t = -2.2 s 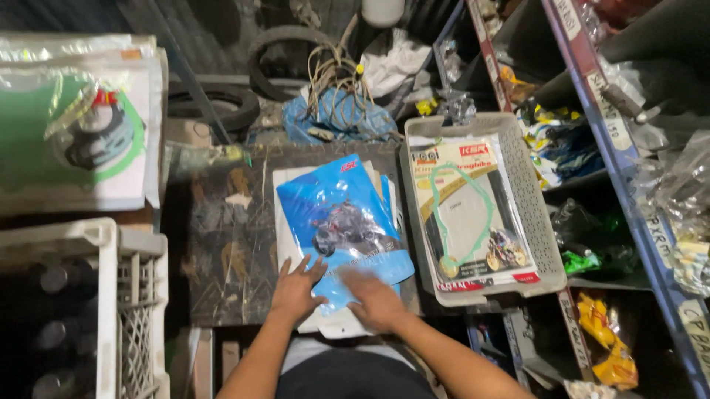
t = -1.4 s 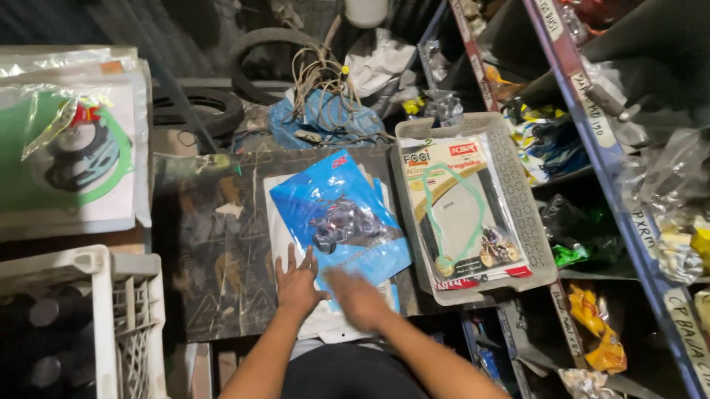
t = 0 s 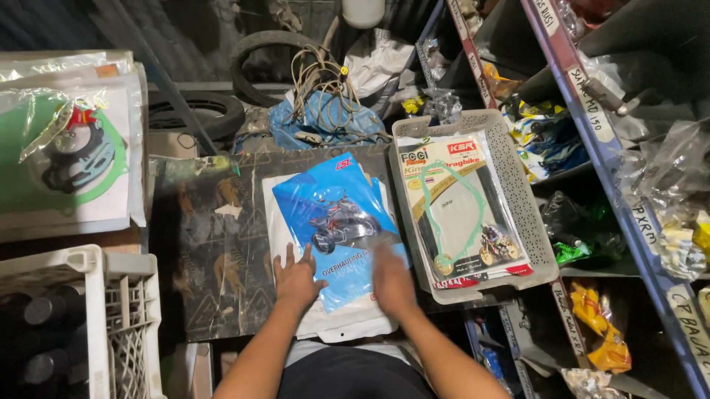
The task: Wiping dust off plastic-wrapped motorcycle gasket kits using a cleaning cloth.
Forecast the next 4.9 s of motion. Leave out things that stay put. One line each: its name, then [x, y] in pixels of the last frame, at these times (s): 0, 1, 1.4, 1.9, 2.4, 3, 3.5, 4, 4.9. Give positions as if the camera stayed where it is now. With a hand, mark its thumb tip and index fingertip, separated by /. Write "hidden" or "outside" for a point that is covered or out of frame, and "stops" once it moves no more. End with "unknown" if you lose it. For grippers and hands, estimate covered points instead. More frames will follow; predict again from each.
grey cleaning cloth: [383, 243] [351, 268] [377, 243] [319, 277] [354, 219] [304, 212] [293, 207] [357, 198] [371, 240]
blue CSL gasket kit with motorcycle picture: [338, 227] [336, 229] [336, 239] [341, 242] [334, 247] [335, 243] [343, 246] [335, 244] [345, 253]
left hand: [326, 284]/[311, 261] [304, 272]/[305, 260] [304, 279]/[294, 245] [306, 291]/[297, 253] [304, 293]/[295, 257] [309, 290]/[294, 271] [316, 275]/[305, 260] [315, 273]/[307, 233] [309, 300]/[303, 264]
right hand: [373, 272]/[373, 248] [347, 299]/[343, 264] [351, 265]/[365, 239] [323, 293]/[317, 273] [339, 244]/[341, 220] [303, 233]/[302, 228] [290, 225]/[295, 215] [342, 218]/[353, 196] [360, 270]/[365, 247]

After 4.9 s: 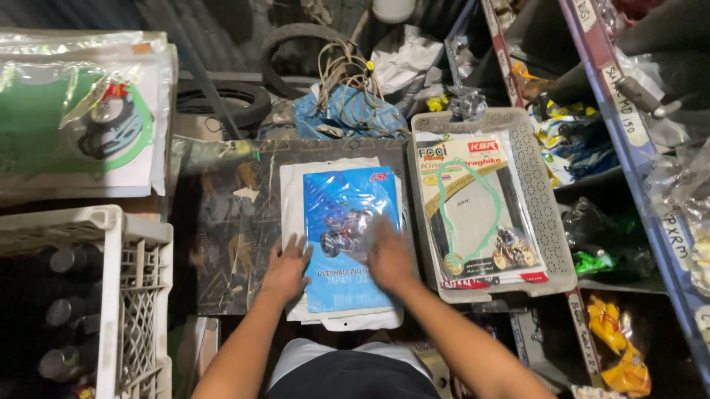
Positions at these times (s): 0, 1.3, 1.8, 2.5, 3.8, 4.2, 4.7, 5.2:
grey cleaning cloth: [377, 226] [389, 253] [318, 276] [307, 216] [353, 234] [360, 236] [329, 278] [371, 263]
blue CSL gasket kit with motorcycle picture: [352, 238] [346, 246] [337, 241] [349, 232] [344, 232] [345, 228] stops
left hand: [313, 281]/[310, 246] [300, 318]/[308, 269] [299, 300]/[304, 285] [307, 281]/[307, 274] [308, 293]/[304, 269] [318, 284]/[310, 254] [316, 286]/[314, 251] [321, 285]/[317, 250]
right hand: [364, 254]/[371, 233] [370, 285]/[376, 258] [328, 305]/[304, 279] [308, 234]/[301, 218] [351, 264]/[350, 241] [355, 265]/[355, 244] [341, 297]/[330, 271] [365, 289]/[366, 261]

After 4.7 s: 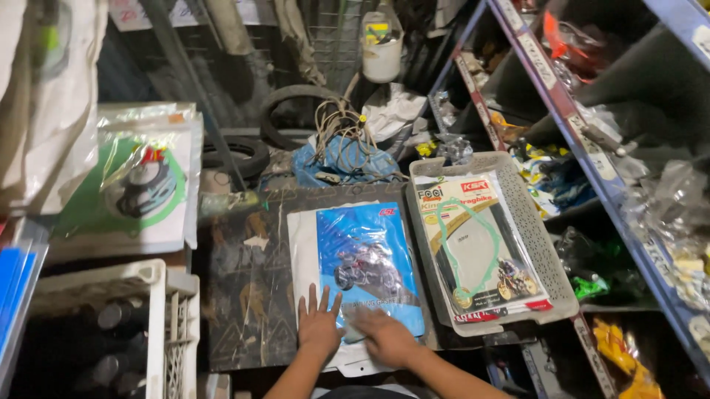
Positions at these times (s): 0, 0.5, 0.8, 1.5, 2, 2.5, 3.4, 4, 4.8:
grey cleaning cloth: [355, 321] [395, 304] [413, 304] [393, 314] [379, 317] [366, 303] [353, 231] [347, 272] [345, 308]
blue CSL gasket kit with motorcycle picture: [366, 268] [366, 268] [366, 268] [362, 269] [345, 280] [336, 273] [328, 269] stops
left hand: [341, 330]/[336, 294] [345, 328]/[339, 293] [344, 325]/[338, 291] [356, 330]/[357, 317] [348, 344]/[336, 316] [348, 333]/[342, 306] [345, 326]/[340, 289] [343, 325]/[340, 298] [314, 317]/[310, 297]
right hand: [369, 340]/[356, 314] [392, 330]/[390, 301] [402, 329]/[409, 303] [400, 338]/[396, 312] [394, 357]/[393, 320] [380, 332]/[379, 303] [354, 252]/[365, 229] [357, 304]/[368, 276] [375, 347]/[369, 320]

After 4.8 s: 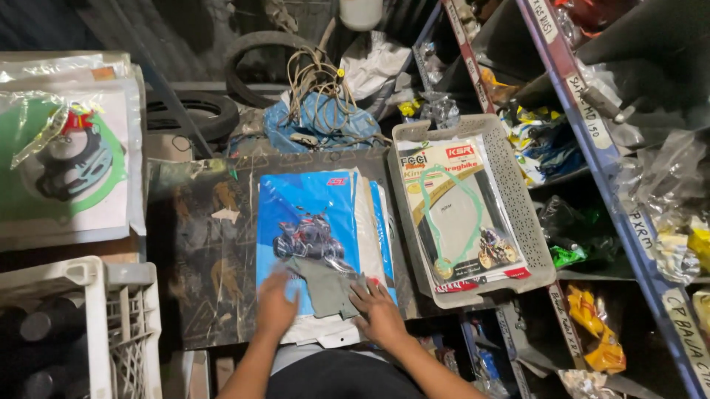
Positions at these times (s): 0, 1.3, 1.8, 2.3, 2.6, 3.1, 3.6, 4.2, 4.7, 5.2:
grey cleaning cloth: [325, 286] [318, 295] [319, 279] [338, 255] [398, 267] [525, 245] [520, 240] [364, 265] [333, 257] [306, 235]
blue CSL gasket kit with motorcycle picture: [307, 241] [350, 234] [352, 231] [344, 217] [345, 176] [458, 187] [450, 211] [463, 214] stops
white gasket kit with checkered logo: [367, 233] [367, 233] [367, 233] [367, 233] [367, 233] [367, 233] [367, 233] [367, 233] [328, 247] [323, 248]
left hand: [294, 295]/[289, 276] [304, 284]/[307, 281] [307, 285]/[309, 280] [324, 249]/[321, 246] [391, 252]/[396, 250] [413, 253]/[405, 237] [439, 263]/[429, 243] [378, 281]/[373, 268] [327, 287]/[316, 267] [321, 299]/[313, 272]
right hand: [357, 323]/[350, 296] [339, 315]/[330, 304] [336, 301]/[325, 288] [333, 274]/[340, 252] [378, 271]/[384, 254] [508, 243]/[511, 244] [513, 252]/[517, 238] [394, 281]/[383, 279] [344, 291]/[338, 269] [320, 263]/[318, 240]

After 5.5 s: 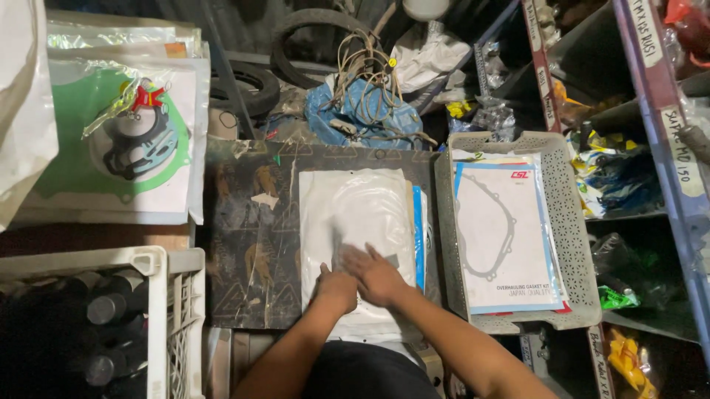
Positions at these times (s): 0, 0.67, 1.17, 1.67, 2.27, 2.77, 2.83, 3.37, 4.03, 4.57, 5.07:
grey cleaning cloth: [344, 248] [338, 254] [359, 232] [404, 218] [387, 256] [399, 262] [401, 262] [396, 276] [410, 211] [394, 197] [416, 201]
white gasket kit with checkered logo: [357, 247] [352, 251] [354, 253] [356, 255] [357, 252] [359, 261] [360, 264] [373, 282] stops
left hand: [346, 300]/[344, 281] [349, 297]/[345, 282] [347, 301]/[341, 283] [347, 300]/[338, 273] [311, 258]/[300, 252] [325, 257]/[313, 255] [328, 260]/[321, 257] [332, 283]/[309, 266] [364, 292]/[363, 262] [365, 290]/[358, 260] [355, 286]/[360, 261]
right hand: [356, 272]/[350, 256] [355, 281]/[348, 275] [368, 276]/[364, 260] [385, 256]/[387, 232] [376, 295]/[384, 271] [410, 306]/[401, 279] [411, 308]/[402, 282] [414, 298]/[401, 290] [387, 235]/[406, 215] [379, 231]/[392, 211] [383, 230]/[402, 212]

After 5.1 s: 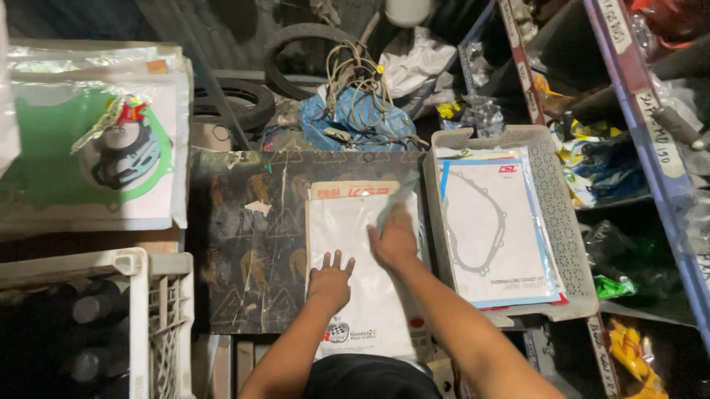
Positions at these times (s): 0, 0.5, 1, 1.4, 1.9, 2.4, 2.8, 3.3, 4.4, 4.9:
grey cleaning cloth: [401, 196] [368, 194] [327, 201] [307, 209] [357, 239] [372, 258] [371, 240] [336, 227] [324, 199] [389, 225]
white gasket kit with checkered logo: [365, 276] [363, 278] [363, 273] [359, 271] [366, 256] [364, 258] [364, 258] [369, 249] [363, 245] [368, 250]
left hand: [345, 284]/[350, 259] [352, 286]/[347, 263] [350, 285]/[345, 273] [359, 291]/[344, 265] [367, 272]/[350, 235] [359, 222]/[377, 221] [349, 251]/[360, 245] [347, 318]/[332, 293] [355, 309]/[344, 294] [342, 304]/[342, 288]
right hand: [370, 227]/[388, 209] [349, 231]/[357, 219] [322, 236]/[320, 217] [323, 238]/[320, 224] [384, 291]/[374, 267] [367, 268]/[363, 249] [352, 251]/[355, 234] [344, 260]/[326, 243] [331, 237]/[317, 227] [371, 263]/[367, 237]

